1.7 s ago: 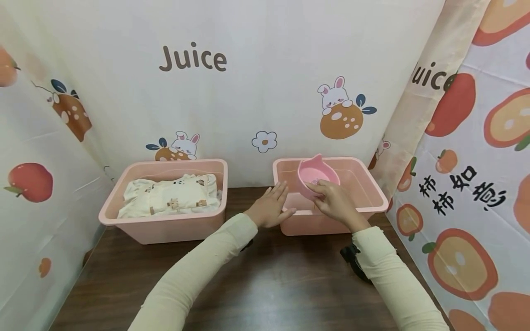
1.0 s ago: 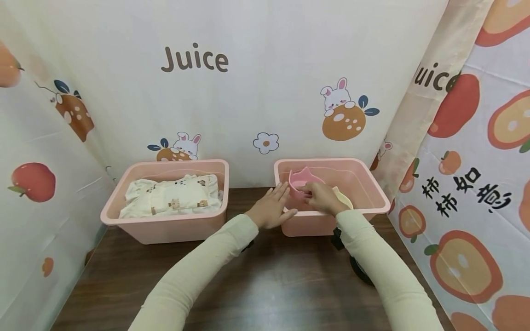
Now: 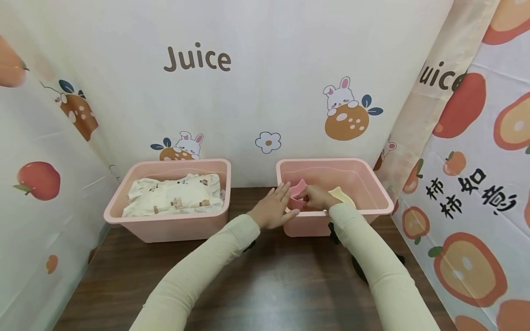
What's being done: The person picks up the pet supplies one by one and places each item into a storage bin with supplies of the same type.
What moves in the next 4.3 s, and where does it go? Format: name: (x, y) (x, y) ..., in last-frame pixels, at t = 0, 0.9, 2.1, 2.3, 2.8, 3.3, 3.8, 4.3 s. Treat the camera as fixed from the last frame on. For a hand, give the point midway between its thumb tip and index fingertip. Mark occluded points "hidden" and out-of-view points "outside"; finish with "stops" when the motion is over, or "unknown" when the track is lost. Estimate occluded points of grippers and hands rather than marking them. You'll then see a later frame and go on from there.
right hand: (299, 203) (299, 208) (303, 211) (303, 211) (299, 213) (299, 216) (300, 217) (296, 210)

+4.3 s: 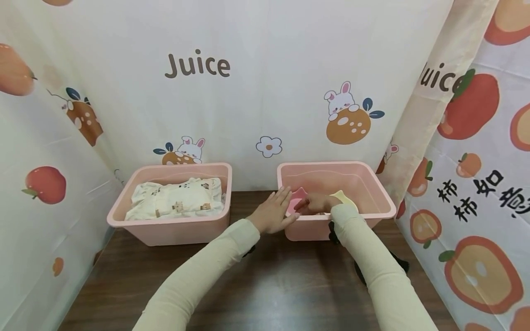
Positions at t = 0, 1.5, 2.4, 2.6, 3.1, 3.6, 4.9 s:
right hand: (297, 213) (354, 213) (374, 274) (370, 277) (371, 288) (379, 294) (373, 293)

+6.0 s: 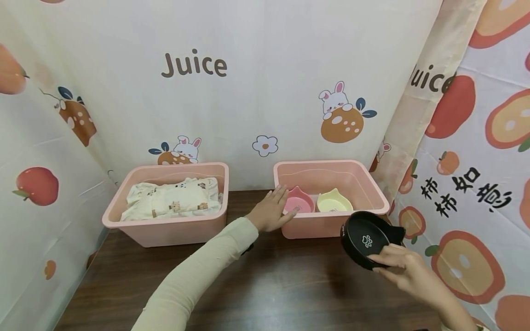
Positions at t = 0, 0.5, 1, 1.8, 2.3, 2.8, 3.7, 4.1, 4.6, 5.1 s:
black cat-ear pet bowl: (368, 239) (352, 212) (333, 190) (310, 185) (303, 189) (298, 194) stops
right hand: (373, 269) (357, 239) (335, 211) (310, 200) (304, 203) (301, 206) (298, 212) (300, 213) stops

